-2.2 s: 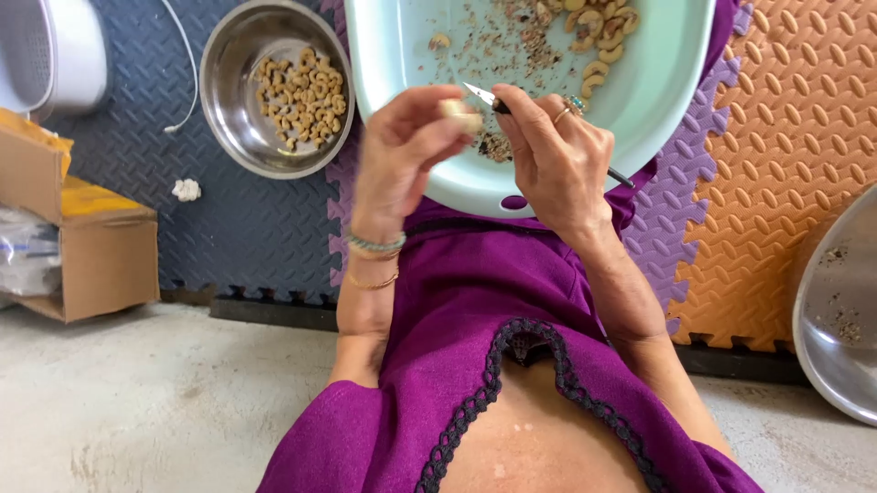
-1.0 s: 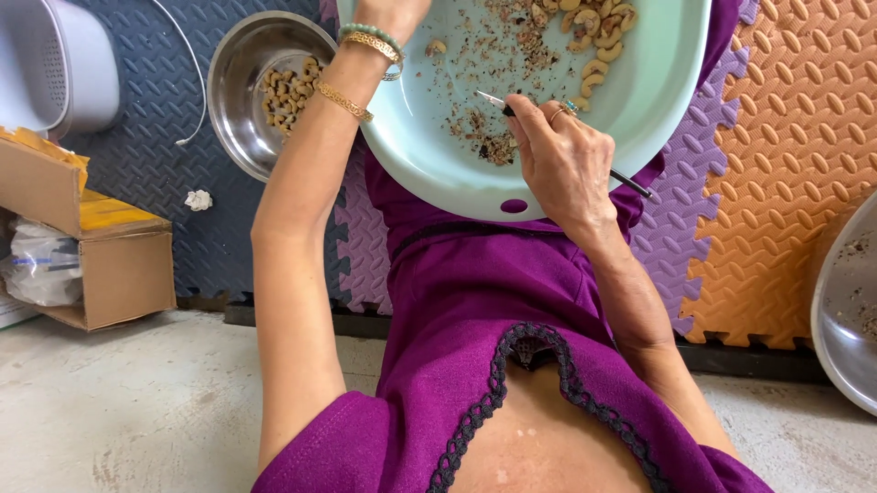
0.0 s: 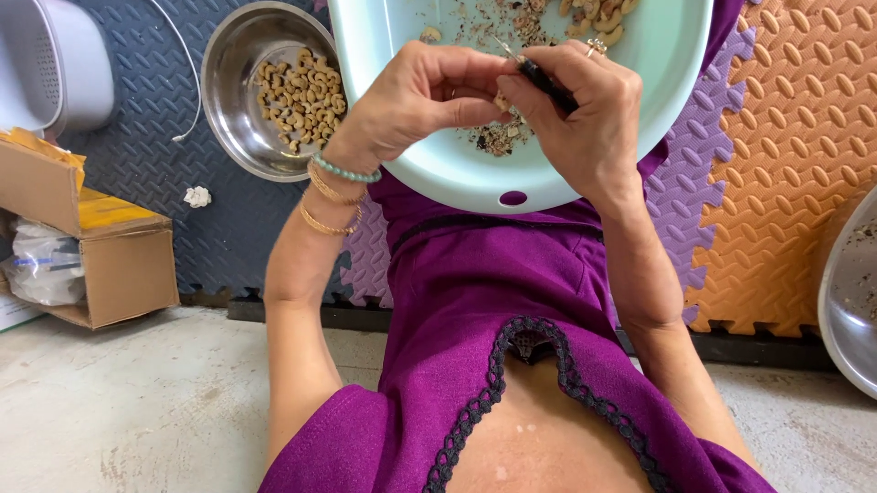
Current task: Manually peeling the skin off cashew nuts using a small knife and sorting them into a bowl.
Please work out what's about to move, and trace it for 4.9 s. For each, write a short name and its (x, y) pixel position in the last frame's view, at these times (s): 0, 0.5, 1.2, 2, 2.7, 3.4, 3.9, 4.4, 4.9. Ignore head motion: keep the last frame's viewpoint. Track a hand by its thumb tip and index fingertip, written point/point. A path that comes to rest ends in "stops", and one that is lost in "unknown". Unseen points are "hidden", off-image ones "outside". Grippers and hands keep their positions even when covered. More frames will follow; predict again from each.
small black-handled knife: (540, 77) (535, 92) (515, 120) (505, 108) (505, 118) (501, 119) (495, 113) (510, 103) (499, 115)
cashew nut: (503, 100) (486, 95) (478, 97) (470, 88) (473, 99) (470, 97) (466, 96) stops
left hand: (496, 120)/(516, 68) (492, 129)/(491, 78) (485, 129)/(484, 80) (478, 124)/(474, 75) (483, 133)/(481, 85) (483, 128)/(479, 82) (478, 127)/(472, 84) (464, 123)/(464, 73) (468, 128)/(467, 78)
right hand: (504, 85)/(514, 62) (520, 101)/(517, 76) (514, 130)/(508, 108) (503, 106)/(502, 92) (503, 126)/(499, 108) (501, 125)/(497, 109) (494, 109)/(491, 99) (504, 108)/(498, 90) (496, 121)/(492, 106)

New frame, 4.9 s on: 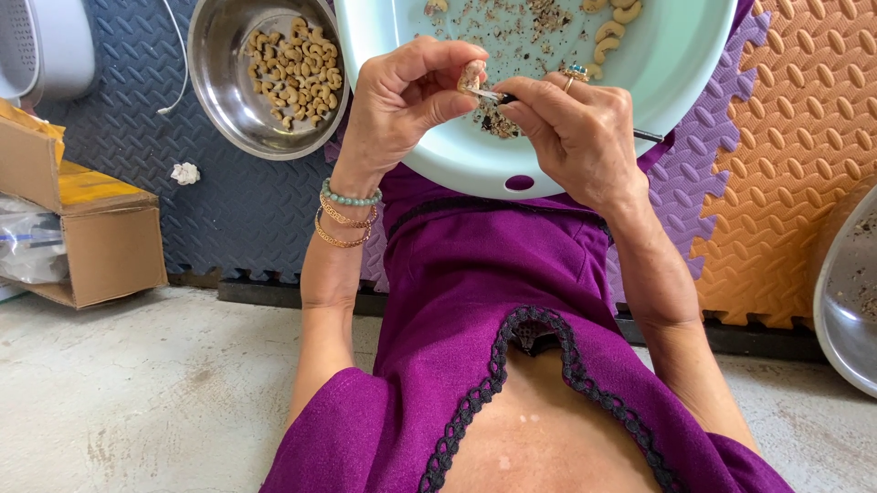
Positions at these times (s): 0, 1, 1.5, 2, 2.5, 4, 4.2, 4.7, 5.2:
small black-handled knife: (508, 99) (501, 94) (529, 66) (506, 95) (500, 99) (511, 85) (529, 69) (527, 69) (520, 78)
left hand: (476, 111)/(478, 58) (473, 111)/(472, 61) (476, 110)/(472, 58) (485, 109)/(481, 58) (482, 116)/(478, 66) (477, 106)/(472, 50) (481, 104)/(484, 54) (484, 108)/(470, 56) (463, 107)/(455, 47)
right hand: (505, 106)/(501, 88) (500, 83)/(501, 70) (521, 67)/(522, 47) (504, 100)/(502, 84) (503, 102)/(500, 90) (508, 83)/(505, 67) (492, 85)/(506, 48) (483, 73)/(494, 52) (503, 87)/(498, 61)

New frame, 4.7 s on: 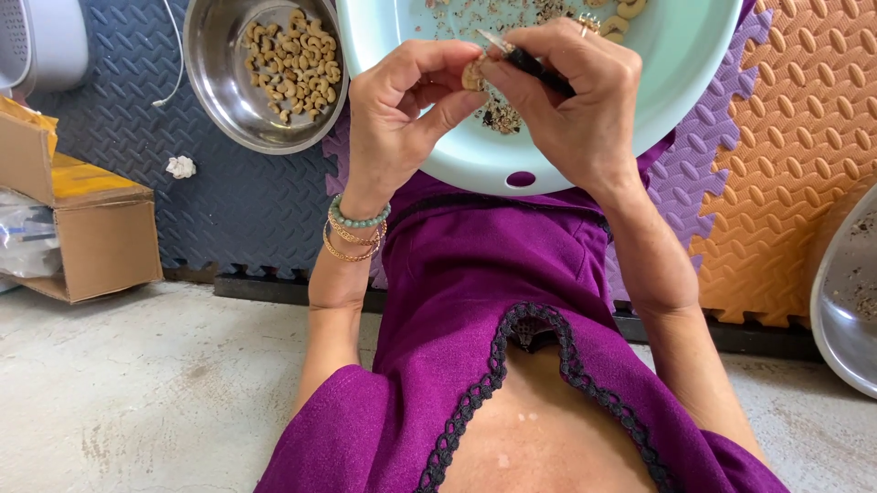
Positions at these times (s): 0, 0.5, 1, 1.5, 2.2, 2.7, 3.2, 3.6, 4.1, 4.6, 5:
small black-handled knife: (532, 64) (524, 74) (501, 90) (499, 82) (501, 80) (495, 77) (499, 75) (497, 79) (488, 75) (504, 72) (488, 86)
cashew nut: (474, 75) (466, 68) (466, 62) (463, 59) (460, 51) (462, 55) (460, 59) (464, 60) (454, 61) (449, 65) (460, 67)
left hand: (487, 104)/(474, 51) (466, 103)/(459, 42) (467, 98)/(459, 42) (468, 96)/(453, 43) (467, 90)/(449, 41) (467, 91)/(451, 48) (450, 87)/(451, 44) (453, 87)/(452, 49) (446, 90)/(442, 51) (435, 87)/(444, 52) (449, 95)/(444, 48)
right hand: (486, 68)/(498, 47) (507, 83)/(502, 57) (489, 96)/(489, 70) (493, 75)/(496, 60) (495, 82)/(495, 63) (493, 66)/(498, 56) (495, 77)/(495, 60) (489, 77)/(491, 64) (482, 71)/(488, 59) (500, 73)/(500, 56) (482, 94)/(481, 74)

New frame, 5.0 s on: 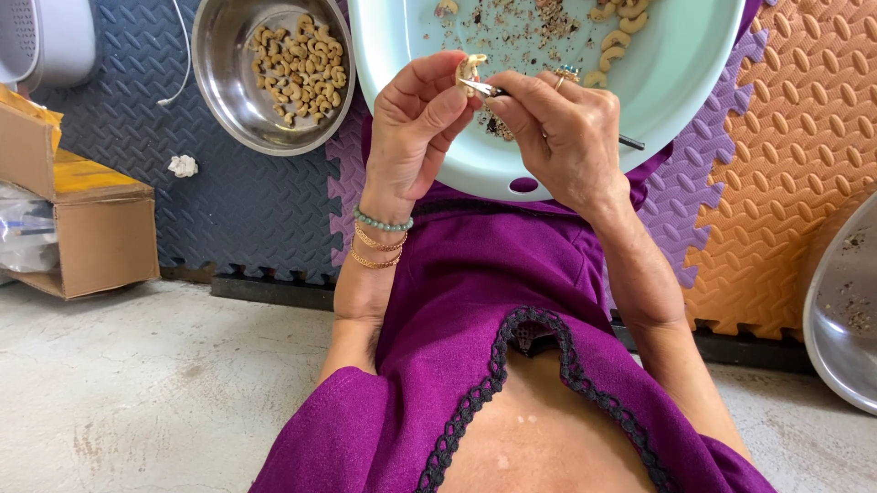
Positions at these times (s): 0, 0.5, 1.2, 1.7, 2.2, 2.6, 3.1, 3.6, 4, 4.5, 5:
small black-handled knife: (497, 92) (505, 86) (512, 87) (506, 86) (502, 88) (500, 82) (506, 80) (504, 79) (522, 74) (512, 99) (512, 100)
left hand: (459, 99)/(455, 54) (459, 99)/(460, 55) (458, 97)/(458, 50) (460, 97)/(460, 51) (464, 99)/(463, 48) (455, 88)/(456, 45) (459, 94)/(460, 61) (461, 95)/(461, 60) (470, 105)/(462, 61) (478, 113)/(463, 64) (478, 110)/(461, 68)
right hand: (491, 99)/(491, 79) (500, 90)/(498, 81) (503, 91)/(504, 80) (498, 91)/(502, 79) (498, 94)/(496, 81) (500, 83)/(500, 61) (507, 77)/(504, 58) (505, 75)/(503, 57) (514, 79)/(519, 55) (504, 102)/(505, 82) (507, 98)/(510, 85)

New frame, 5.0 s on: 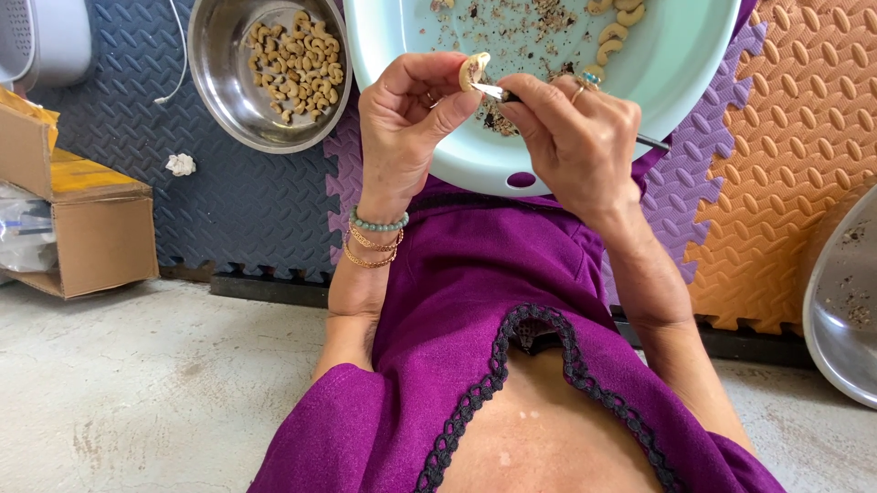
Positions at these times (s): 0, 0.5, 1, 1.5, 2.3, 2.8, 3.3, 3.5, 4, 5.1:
small black-handled knife: (510, 96) (508, 88) (506, 87) (504, 63) (522, 89) (513, 93) (522, 85) (512, 88) stops
left hand: (475, 107)/(458, 64) (480, 104)/(457, 64) (480, 106)/(457, 76) (485, 111)/(464, 82) (472, 112)/(463, 63) (468, 91)/(474, 58) (463, 84)/(459, 48) (463, 84)/(462, 49) (465, 89)/(461, 56) (473, 78)/(461, 47)
right hand: (504, 94)/(507, 81) (504, 86)/(508, 69) (498, 85)/(506, 69) (503, 66)/(507, 39) (517, 97)/(512, 73) (502, 103)/(499, 79) (521, 93)/(513, 77) (520, 95)/(506, 80) (512, 97)/(504, 85) (509, 92)/(512, 69)

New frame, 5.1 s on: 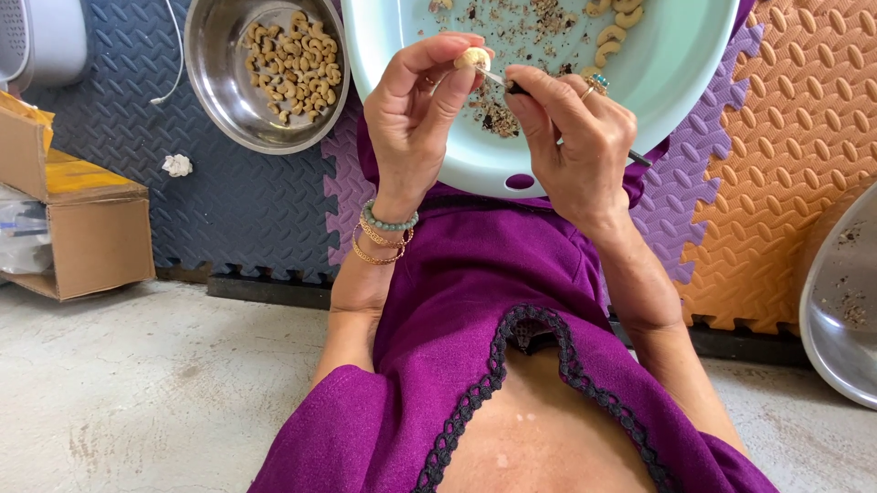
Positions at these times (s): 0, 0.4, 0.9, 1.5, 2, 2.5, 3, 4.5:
small black-handled knife: (513, 86) (514, 86) (509, 87) (515, 89) (514, 89) (541, 96) (556, 82) (516, 98)
cashew nut: (473, 60) (473, 61) (471, 69) (472, 69) (472, 75) (473, 71) (497, 87) (487, 76)
left hand: (474, 80)/(462, 48) (475, 82)/(461, 49) (467, 81)/(459, 54) (464, 78)/(461, 47) (458, 80)/(463, 48) (461, 82)/(461, 49) (482, 107)/(483, 71) (491, 115)/(475, 57)
right hand: (510, 94)/(513, 71) (510, 91)/(516, 70) (511, 86)/(514, 69) (512, 91)/(517, 71) (515, 88)/(520, 71) (498, 108)/(521, 66) (519, 84)/(519, 65) (509, 100)/(510, 81)

